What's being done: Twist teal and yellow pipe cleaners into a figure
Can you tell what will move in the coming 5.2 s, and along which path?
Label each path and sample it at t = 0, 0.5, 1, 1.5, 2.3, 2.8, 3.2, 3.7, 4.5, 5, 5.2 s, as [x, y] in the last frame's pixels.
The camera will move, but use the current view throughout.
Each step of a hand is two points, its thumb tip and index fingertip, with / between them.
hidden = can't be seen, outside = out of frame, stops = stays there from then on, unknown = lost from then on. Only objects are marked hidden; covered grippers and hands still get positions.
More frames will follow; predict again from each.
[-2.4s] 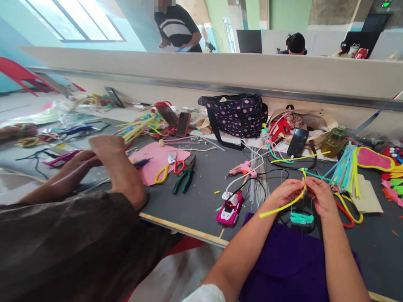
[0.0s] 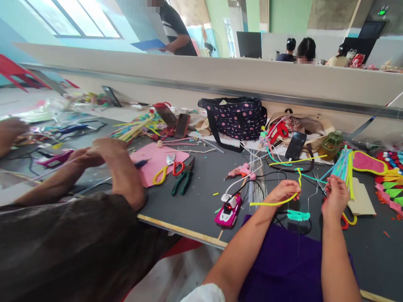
teal and yellow pipe cleaner wire figure: [298, 193] [298, 194] [306, 201] [310, 248] outside outside outside outside [306, 262] [304, 250] [303, 239]
left hand: [301, 190]/[298, 191] [299, 191]/[298, 192] [308, 202]/[306, 201] [313, 246]/[310, 240] outside outside outside outside [310, 252]/[315, 242] [309, 246]/[309, 236] [308, 235]/[305, 226]
right hand: [332, 178]/[332, 177] [306, 183]/[304, 183] [313, 184]/[310, 184] [315, 220]/[311, 223] outside outside outside outside [315, 236]/[318, 235] [311, 227]/[315, 226] [307, 215]/[310, 216]

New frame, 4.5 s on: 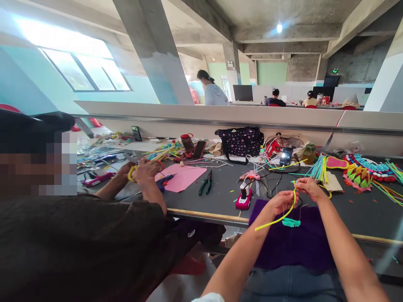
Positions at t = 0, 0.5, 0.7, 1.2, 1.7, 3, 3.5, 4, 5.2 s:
teal and yellow pipe cleaner wire figure: [293, 204] [292, 200] [292, 197] [286, 179] [282, 177] [284, 176] [284, 175] [292, 170] [294, 168]
left hand: [295, 196]/[298, 196] [294, 195]/[295, 195] [293, 192]/[293, 192] [287, 174]/[286, 175] [283, 171]/[283, 173] [282, 171]/[283, 173] [283, 170]/[284, 173] [285, 176]/[290, 174] [291, 175]/[291, 178]
right hand: [295, 185]/[298, 189] [293, 184]/[297, 187] [292, 181]/[295, 185] [297, 172]/[298, 170] [283, 180]/[281, 178] [288, 175]/[289, 177] [288, 175]/[289, 178] [296, 171]/[296, 174] [296, 171]/[296, 171]

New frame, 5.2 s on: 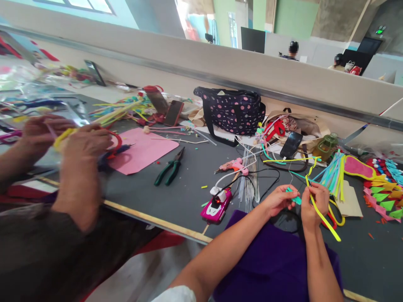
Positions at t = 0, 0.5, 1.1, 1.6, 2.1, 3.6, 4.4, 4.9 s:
teal and yellow pipe cleaner wire figure: [305, 182] [302, 182] [298, 180] [296, 181] [292, 176] [299, 184] [295, 184] [294, 178]
left hand: [298, 194]/[295, 194] [297, 193]/[294, 193] [295, 191]/[293, 191] [297, 192]/[297, 190] [294, 187]/[291, 185] [285, 183]/[287, 182] [280, 182]/[284, 178] [284, 182]/[285, 179]
right hand: [308, 189]/[307, 189] [304, 190]/[302, 185] [296, 192]/[298, 182] [297, 191]/[297, 183] [309, 195]/[318, 182] [289, 183]/[288, 185] [287, 190]/[286, 192] [292, 187]/[291, 188]

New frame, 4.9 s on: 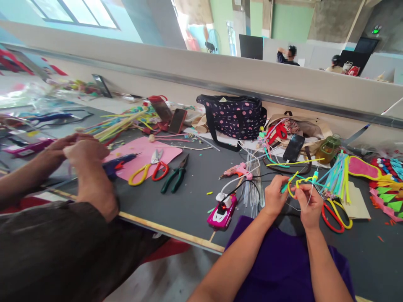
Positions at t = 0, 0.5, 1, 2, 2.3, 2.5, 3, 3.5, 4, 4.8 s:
teal and yellow pipe cleaner wire figure: [298, 180] [295, 177] [293, 172] [286, 177] [285, 177] [285, 176] [288, 175] [299, 181] [298, 181] [302, 184]
left hand: [289, 185]/[290, 182] [287, 183]/[287, 180] [294, 185]/[292, 186] [288, 182]/[286, 184] [286, 182]/[285, 183] [286, 181]/[285, 182] [290, 183]/[288, 186] [298, 189]/[295, 192] [297, 192]/[293, 194] [298, 197]/[295, 198]
right hand: [297, 190]/[297, 191] [296, 190]/[292, 188] [296, 185]/[296, 187] [317, 183]/[314, 184] [307, 185]/[305, 184] [297, 194]/[297, 187] [298, 193]/[295, 188] [309, 182]/[309, 178] [312, 185]/[311, 186] [326, 191]/[323, 194]

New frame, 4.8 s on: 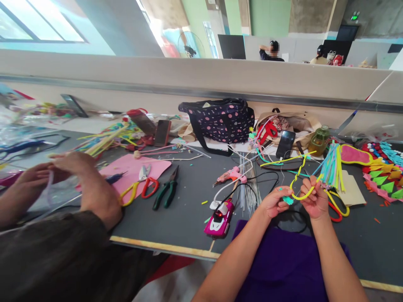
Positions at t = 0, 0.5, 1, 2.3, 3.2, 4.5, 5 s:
teal and yellow pipe cleaner wire figure: [295, 180] [296, 184] [295, 186] [288, 177] [292, 180] [283, 174] [286, 175]
left hand: [293, 193]/[290, 194] [294, 196]/[292, 197] [294, 195]/[293, 197] [289, 187]/[289, 190] [293, 189]/[291, 193] [284, 181]/[285, 181] [283, 183]/[283, 181]
right hand: [318, 184]/[316, 187] [320, 187]/[317, 191] [318, 186]/[316, 186] [289, 194]/[291, 181] [308, 180]/[313, 177] [291, 186]/[285, 180] [290, 186]/[285, 186]

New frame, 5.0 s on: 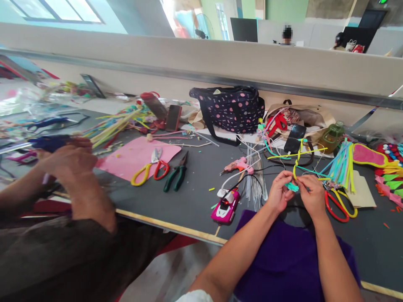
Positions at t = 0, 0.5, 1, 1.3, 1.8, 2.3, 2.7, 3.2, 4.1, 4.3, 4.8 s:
teal and yellow pipe cleaner wire figure: [295, 169] [300, 173] [296, 169] [300, 170] [306, 172] [307, 170] [308, 170] [301, 170] stops
left hand: [292, 178]/[291, 176] [296, 181]/[297, 179] [293, 176]/[292, 175] [297, 178]/[295, 177] [300, 180]/[293, 173] [300, 180]/[297, 178] [299, 179]/[303, 183] [299, 183]/[300, 180] [300, 182]/[298, 181] stops
right hand: [298, 181]/[293, 181] [300, 180]/[295, 178] [314, 177]/[313, 173] [303, 178]/[303, 176] [303, 178]/[303, 178] [305, 177]/[306, 177] [307, 175]/[307, 176] [305, 177]/[300, 174] [301, 178]/[300, 176] [299, 178]/[299, 178] [301, 179]/[299, 181]

